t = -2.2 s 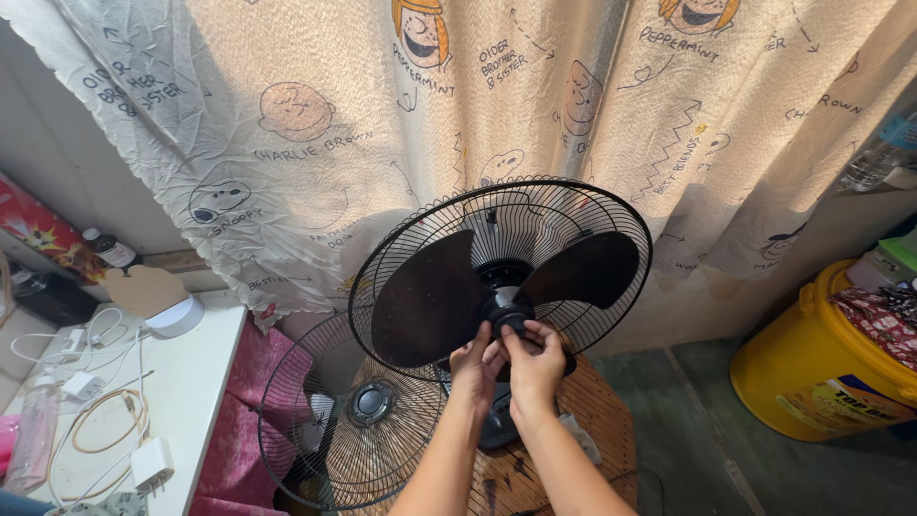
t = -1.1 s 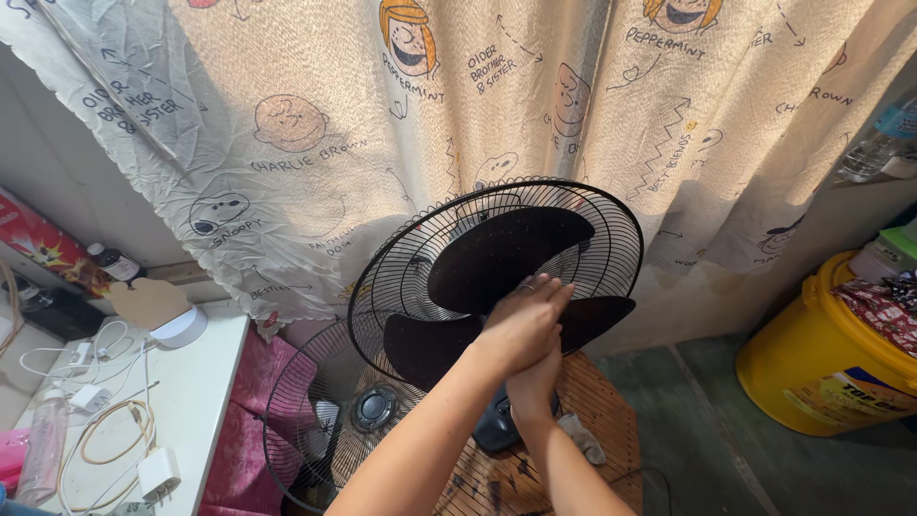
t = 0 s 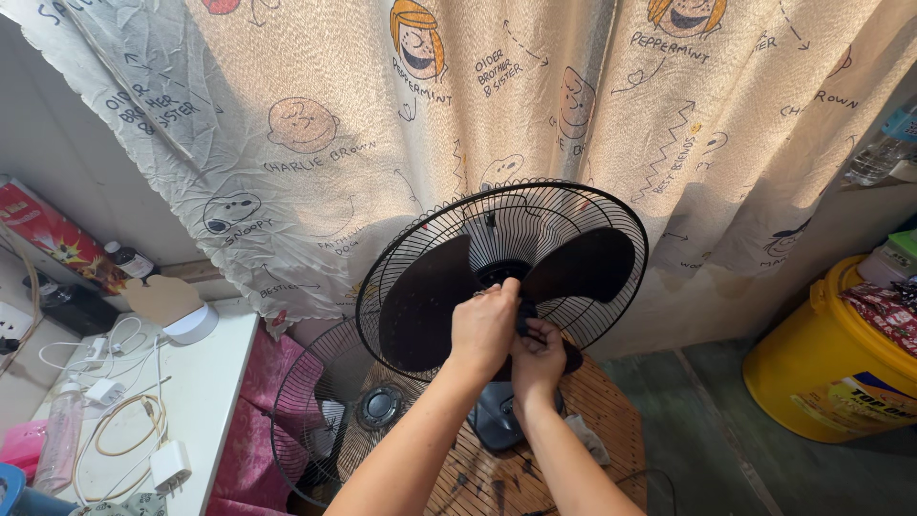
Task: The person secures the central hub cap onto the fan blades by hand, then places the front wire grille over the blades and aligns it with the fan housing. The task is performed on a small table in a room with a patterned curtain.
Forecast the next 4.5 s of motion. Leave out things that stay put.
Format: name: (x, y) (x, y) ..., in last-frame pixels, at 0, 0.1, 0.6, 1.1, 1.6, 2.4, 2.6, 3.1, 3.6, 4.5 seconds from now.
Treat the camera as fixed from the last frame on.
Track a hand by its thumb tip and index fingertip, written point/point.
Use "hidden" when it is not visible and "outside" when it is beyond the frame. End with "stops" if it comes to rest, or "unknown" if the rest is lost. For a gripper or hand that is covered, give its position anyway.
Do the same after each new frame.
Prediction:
left hand: (513, 300)/(507, 299) (510, 297)/(502, 297) (494, 302)/(486, 298) (495, 321)/(482, 306) (494, 321)/(489, 313) (490, 319)/(485, 314) (491, 320)/(485, 322) (490, 320)/(486, 311) stops
right hand: (509, 330)/(526, 321) (507, 328)/(526, 323) (509, 328)/(525, 322) (510, 327)/(523, 324) (522, 328)/(524, 327) (508, 329)/(522, 328) (502, 330)/(522, 327) (532, 328)/(515, 334) (518, 324)/(526, 323) (496, 334)/(513, 324)

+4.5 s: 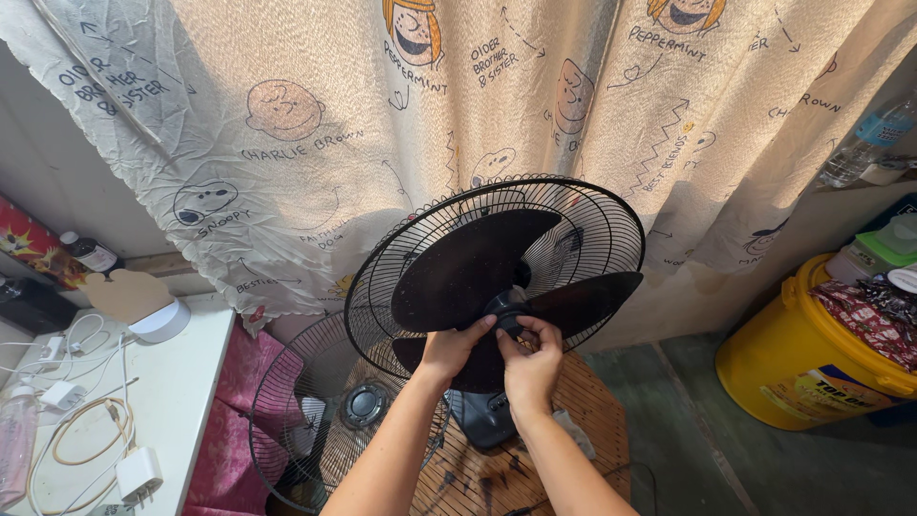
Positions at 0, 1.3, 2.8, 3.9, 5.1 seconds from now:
black three-blade fan propeller: (504, 304) (507, 306) (532, 307) (514, 304) (513, 310)
left hand: (493, 319)/(487, 312) (467, 321)/(457, 314) (433, 305)/(410, 266) (527, 316)/(505, 322) (525, 314)/(507, 314)

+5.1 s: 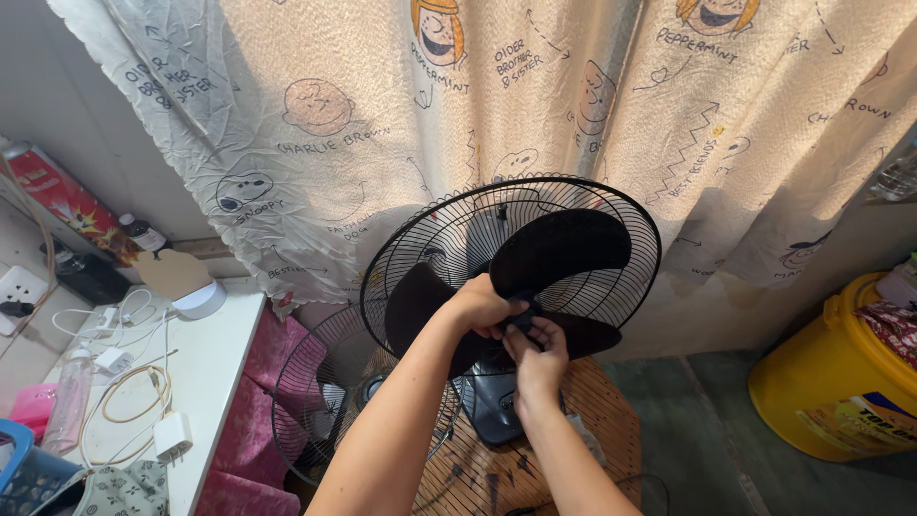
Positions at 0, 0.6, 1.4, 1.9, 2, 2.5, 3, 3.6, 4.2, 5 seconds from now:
left hand: (526, 307)/(509, 306) (508, 309)/(504, 314) (501, 304)/(501, 331) (499, 307)/(501, 327) (498, 306)/(502, 326) (498, 308)/(503, 326) (496, 305)/(503, 314) (501, 312)/(505, 314) stops

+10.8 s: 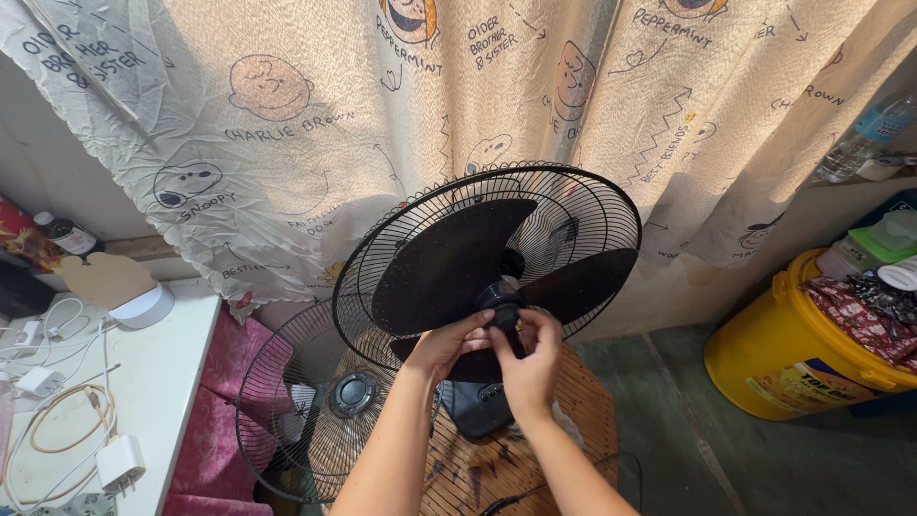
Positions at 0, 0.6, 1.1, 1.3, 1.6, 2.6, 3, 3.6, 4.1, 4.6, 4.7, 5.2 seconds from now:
right hand: (494, 333)/(519, 318) (517, 316)/(508, 320) (503, 319)/(515, 316) (500, 318)/(513, 315) (495, 321)/(512, 315) (521, 326)/(510, 329) (515, 321)/(511, 326) (516, 319)/(514, 327) (513, 320)/(514, 326) (503, 322)/(515, 320) stops

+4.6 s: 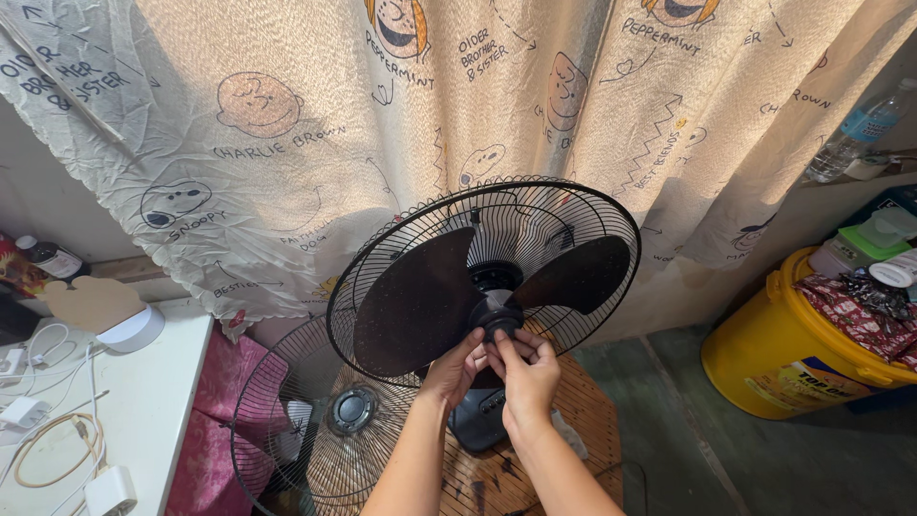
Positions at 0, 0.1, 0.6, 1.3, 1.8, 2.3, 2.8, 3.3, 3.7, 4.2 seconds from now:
left hand: (479, 330)/(492, 331) (478, 331)/(492, 329) (478, 333)/(493, 331) (476, 331)/(488, 331) (478, 331)/(490, 334) (479, 332)/(488, 334) (467, 326)/(468, 323) (467, 352)/(470, 350) (485, 363)/(482, 360) (531, 311)/(512, 278)

